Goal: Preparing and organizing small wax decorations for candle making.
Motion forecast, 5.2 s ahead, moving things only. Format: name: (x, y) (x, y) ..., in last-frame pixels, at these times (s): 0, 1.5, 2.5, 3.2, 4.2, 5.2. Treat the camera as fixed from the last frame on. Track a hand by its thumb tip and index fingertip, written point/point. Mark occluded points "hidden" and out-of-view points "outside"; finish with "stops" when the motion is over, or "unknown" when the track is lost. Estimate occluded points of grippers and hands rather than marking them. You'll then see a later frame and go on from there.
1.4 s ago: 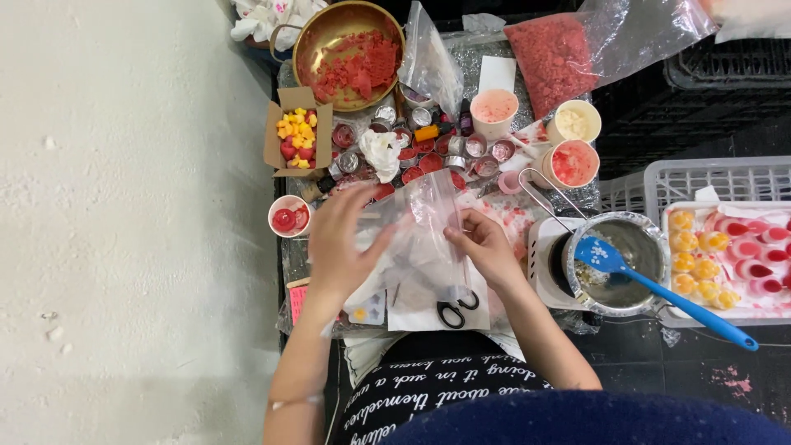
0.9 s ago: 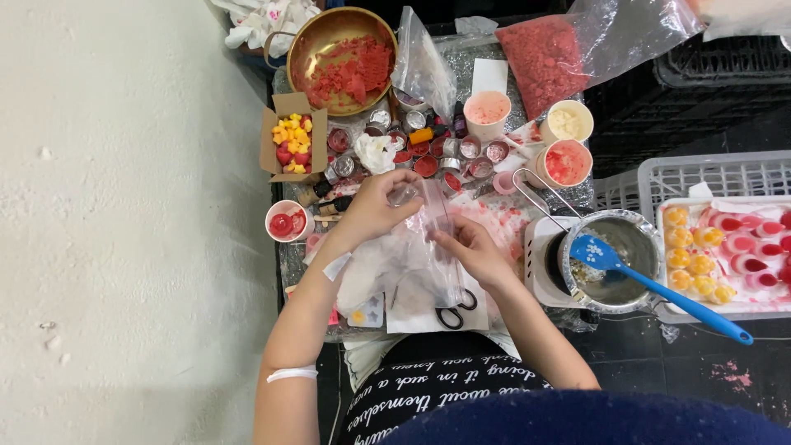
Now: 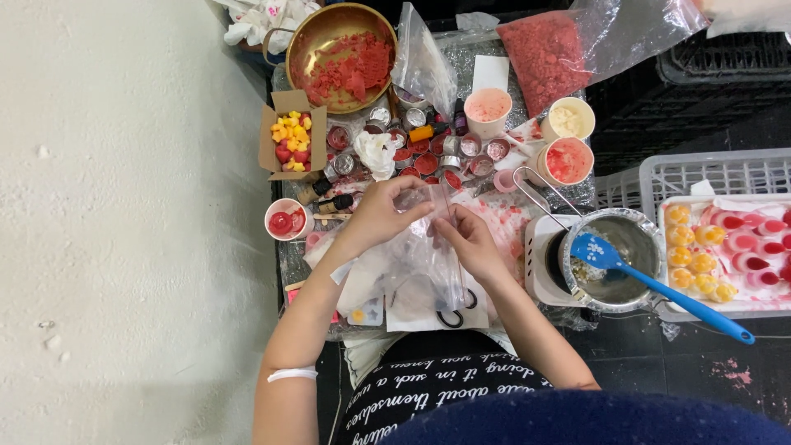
clear zip bag of white wax: (398, 257) (395, 258) (388, 254) (375, 254) (448, 97) (568, 27)
left hand: (431, 209)/(423, 192) (431, 206)/(418, 196) (417, 201)/(405, 201) (407, 196)/(393, 194) (429, 15)/(428, 18) outside
right hand: (439, 223)/(435, 225) (434, 232)/(433, 234) (430, 245)/(428, 249) (426, 248)/(427, 259) (426, 262)/(429, 256) (435, 258)/(435, 255)

